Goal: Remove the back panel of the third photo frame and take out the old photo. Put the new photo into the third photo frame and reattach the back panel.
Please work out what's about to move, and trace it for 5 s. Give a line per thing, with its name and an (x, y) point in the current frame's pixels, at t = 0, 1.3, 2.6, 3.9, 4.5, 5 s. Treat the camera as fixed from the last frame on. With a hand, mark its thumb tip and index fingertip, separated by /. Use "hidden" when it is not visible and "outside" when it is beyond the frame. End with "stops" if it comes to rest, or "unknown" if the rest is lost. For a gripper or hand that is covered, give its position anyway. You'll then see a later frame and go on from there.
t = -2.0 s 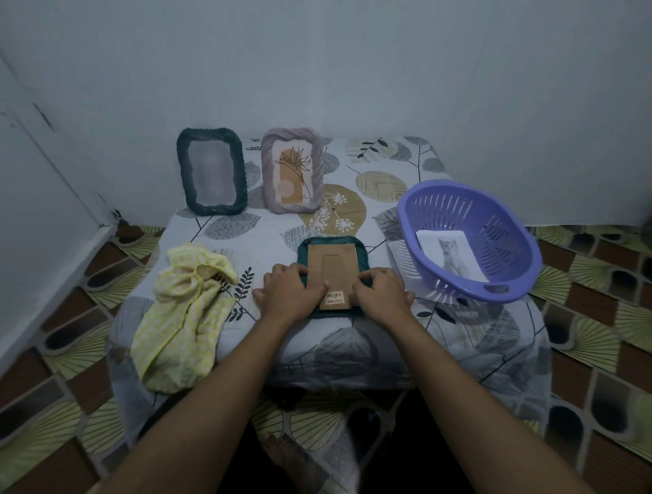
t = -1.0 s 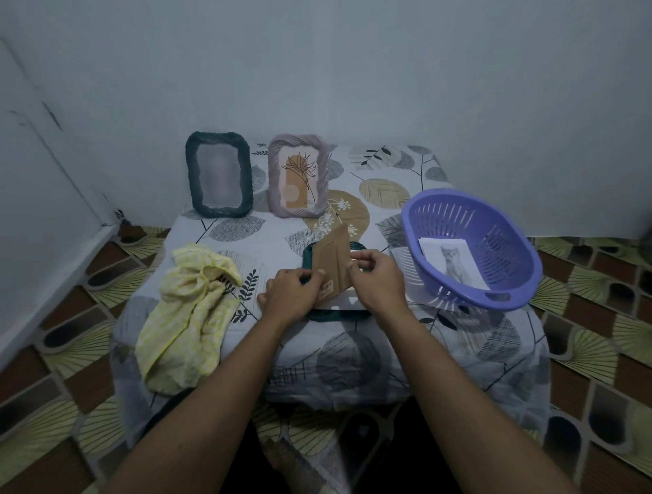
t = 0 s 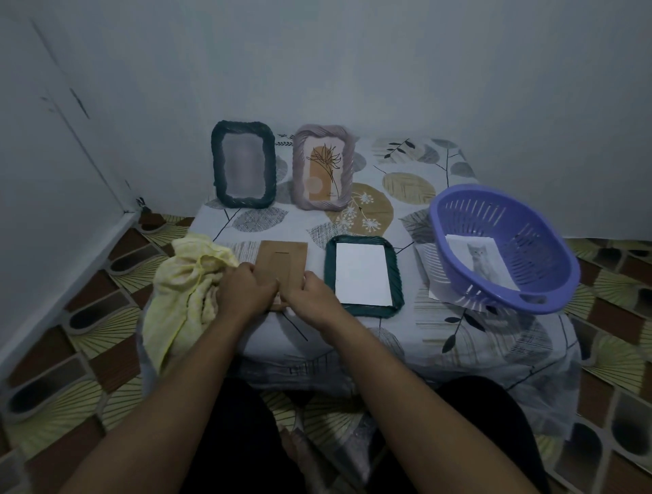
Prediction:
old photo, white sheet: (363, 274) (363, 274) (426, 248) (439, 274) stops
cat photo print: (480, 261) (480, 261) (480, 261) (478, 255) (477, 253) (477, 205)
left hand: (280, 277)/(254, 271) (353, 279)/(332, 273) (393, 253)/(390, 248) (452, 251)/(420, 235) (452, 252)/(417, 231) (420, 238)/(427, 230)
right hand: (280, 288)/(286, 278) (385, 285)/(389, 270) (458, 268)/(457, 268) (463, 274)/(473, 265) (468, 272)/(477, 266) (478, 224)/(482, 232)

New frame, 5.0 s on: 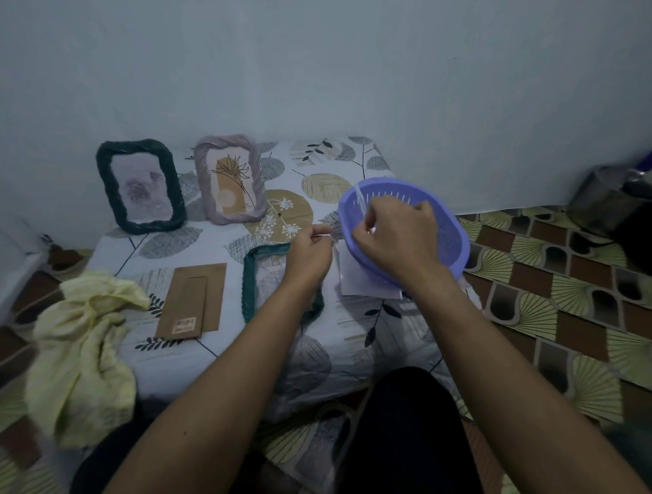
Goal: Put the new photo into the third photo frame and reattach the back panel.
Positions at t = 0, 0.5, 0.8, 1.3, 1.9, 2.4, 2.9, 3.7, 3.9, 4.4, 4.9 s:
brown cardboard back panel: (192, 300) (192, 300) (192, 300) (192, 300) (192, 300) (192, 300) (196, 298) (192, 284) (212, 262) (284, 270) (283, 280)
cat photo print: (361, 202) (257, 239) (248, 265) (260, 287) (258, 283) (250, 283) (207, 302) (207, 302) (207, 302) (207, 302) hidden
left hand: (326, 239)/(332, 230) (271, 254)/(280, 248) (254, 272)/(248, 269) (267, 288)/(254, 277) (266, 285)/(253, 281) (260, 278)/(253, 279) (184, 300)/(173, 300) (156, 295)/(161, 280) (176, 274)/(174, 262) (263, 274)/(255, 275) (262, 281)/(256, 280)
right hand: (371, 219)/(376, 226) (278, 240)/(288, 247) (291, 275)/(295, 262) (303, 291)/(309, 277) (298, 290)/(309, 265) (294, 289)/(309, 261) (210, 290)/(209, 280) (201, 305)/(203, 291) (234, 278)/(247, 256) (311, 268)/(308, 259) (310, 279)/(309, 270)

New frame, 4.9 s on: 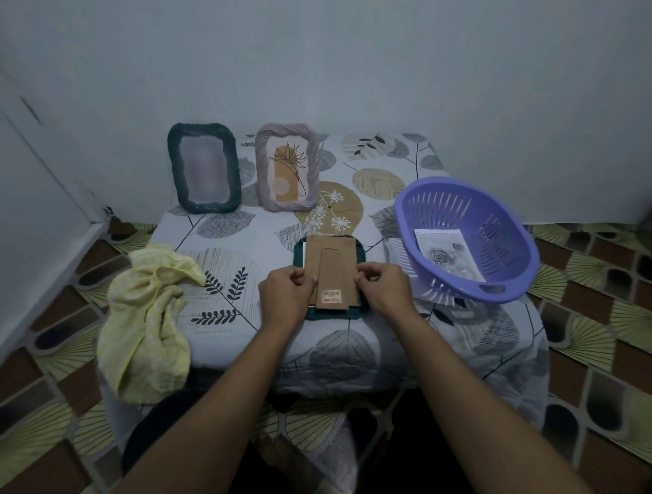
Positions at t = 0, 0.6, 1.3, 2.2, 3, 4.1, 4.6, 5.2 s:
brown cardboard back panel: (331, 272) (329, 274) (330, 273) (330, 275) (330, 276) (323, 276) (320, 279) (319, 283)
left hand: (314, 271)/(306, 270) (310, 276)/(304, 279) (310, 271)/(302, 259) (313, 260)/(303, 252) (309, 287)/(304, 296) (309, 297)/(303, 273) (307, 252)/(309, 243) (317, 240)/(327, 245)
right hand: (359, 274)/(358, 266) (356, 275)/(357, 263) (357, 275)/(358, 264) (353, 269)/(356, 257) (365, 283)/(358, 290) (339, 274)/(345, 255) (322, 274)/(331, 251) (318, 275)/(331, 248)

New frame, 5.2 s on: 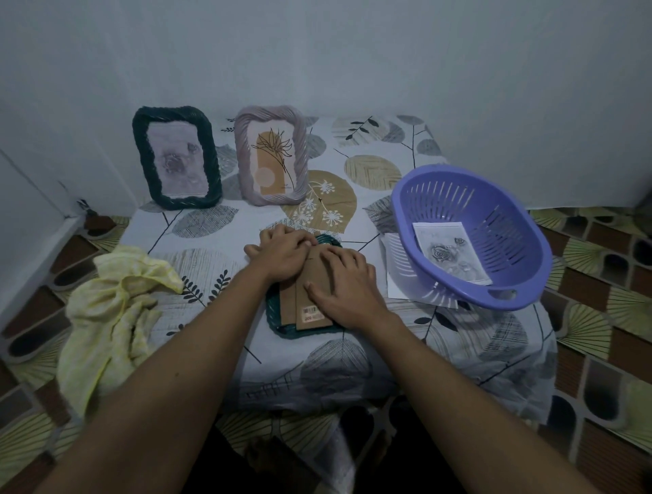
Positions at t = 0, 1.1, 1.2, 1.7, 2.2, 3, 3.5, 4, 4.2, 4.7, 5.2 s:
left hand: (307, 238)/(318, 243) (294, 253)/(291, 243) (294, 254)/(291, 245) (286, 253)/(284, 242) (270, 251)/(271, 242) (275, 249)/(277, 248) (281, 258)/(261, 244) (295, 272)/(264, 244) stops
right hand: (309, 278)/(322, 247) (307, 279)/(322, 245) (307, 279)/(321, 246) (306, 281)/(320, 247) (306, 285)/(319, 252) (305, 285)/(319, 251) (305, 284)/(319, 249) (311, 280)/(320, 251) (341, 251)/(331, 242) (334, 250)/(333, 246) (323, 247)/(333, 246)

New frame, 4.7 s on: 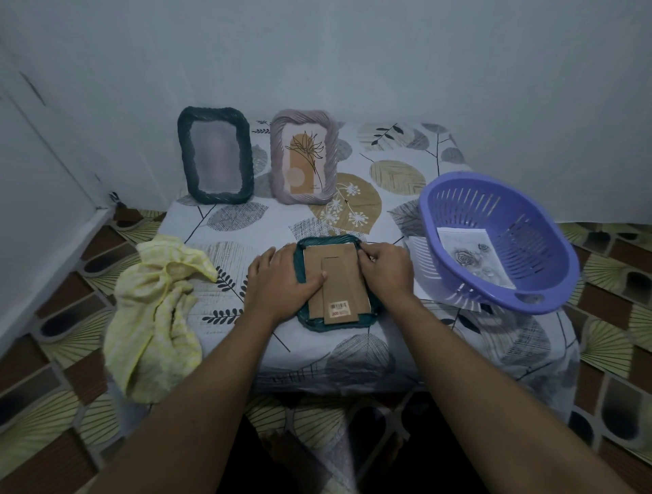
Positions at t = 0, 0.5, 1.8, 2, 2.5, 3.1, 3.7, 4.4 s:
left hand: (324, 267)/(295, 240) (324, 267)/(294, 241) (324, 268)/(296, 243) (325, 269)/(293, 243) (327, 318)/(324, 299) (321, 321)/(322, 306) (313, 290)/(315, 288) (326, 290)/(301, 257)
right hand: (361, 249)/(359, 246) (350, 246)/(358, 246) (344, 277)/(349, 252) (341, 282)/(340, 256) stops

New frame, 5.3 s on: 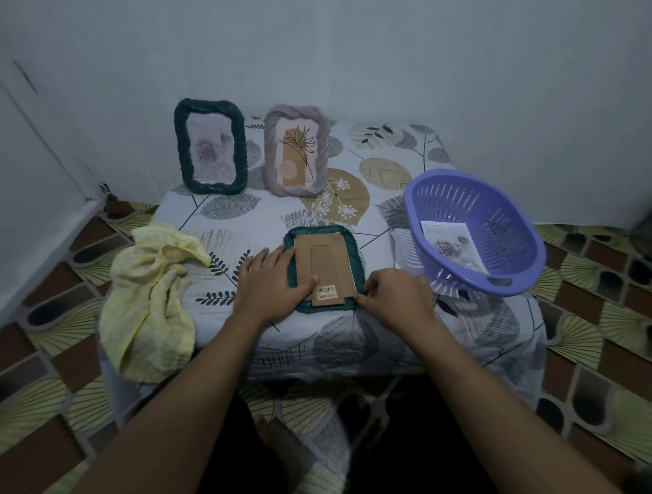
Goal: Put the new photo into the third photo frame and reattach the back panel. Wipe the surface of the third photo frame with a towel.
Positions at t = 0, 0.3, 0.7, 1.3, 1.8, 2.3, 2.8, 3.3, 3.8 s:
dark green photo frame: (325, 269) (324, 269) (325, 268) (325, 268) (320, 268) (287, 254) (345, 264) (299, 269) (280, 270)
brown cardboard back panel: (325, 268) (324, 268) (325, 268) (324, 268) (320, 268) (288, 254) hidden hidden hidden
cat photo print: hidden hidden hidden hidden hidden hidden (344, 263) (297, 266) (278, 268)
left hand: (315, 274)/(292, 245) (315, 274)/(292, 245) (315, 275)/(292, 245) (317, 274)/(289, 242) (312, 272)/(283, 256) (269, 225)/(271, 216) (340, 225)/(351, 233) (178, 262)/(149, 244) (184, 222)/(173, 219)
right hand: (356, 288)/(367, 291) (360, 294)/(362, 296) (358, 289)/(355, 287) (370, 273)/(357, 265) (333, 273)/(334, 258) (299, 256)/(295, 254) (367, 223)/(335, 234) (330, 239)/(299, 244) (310, 237)/(277, 242)

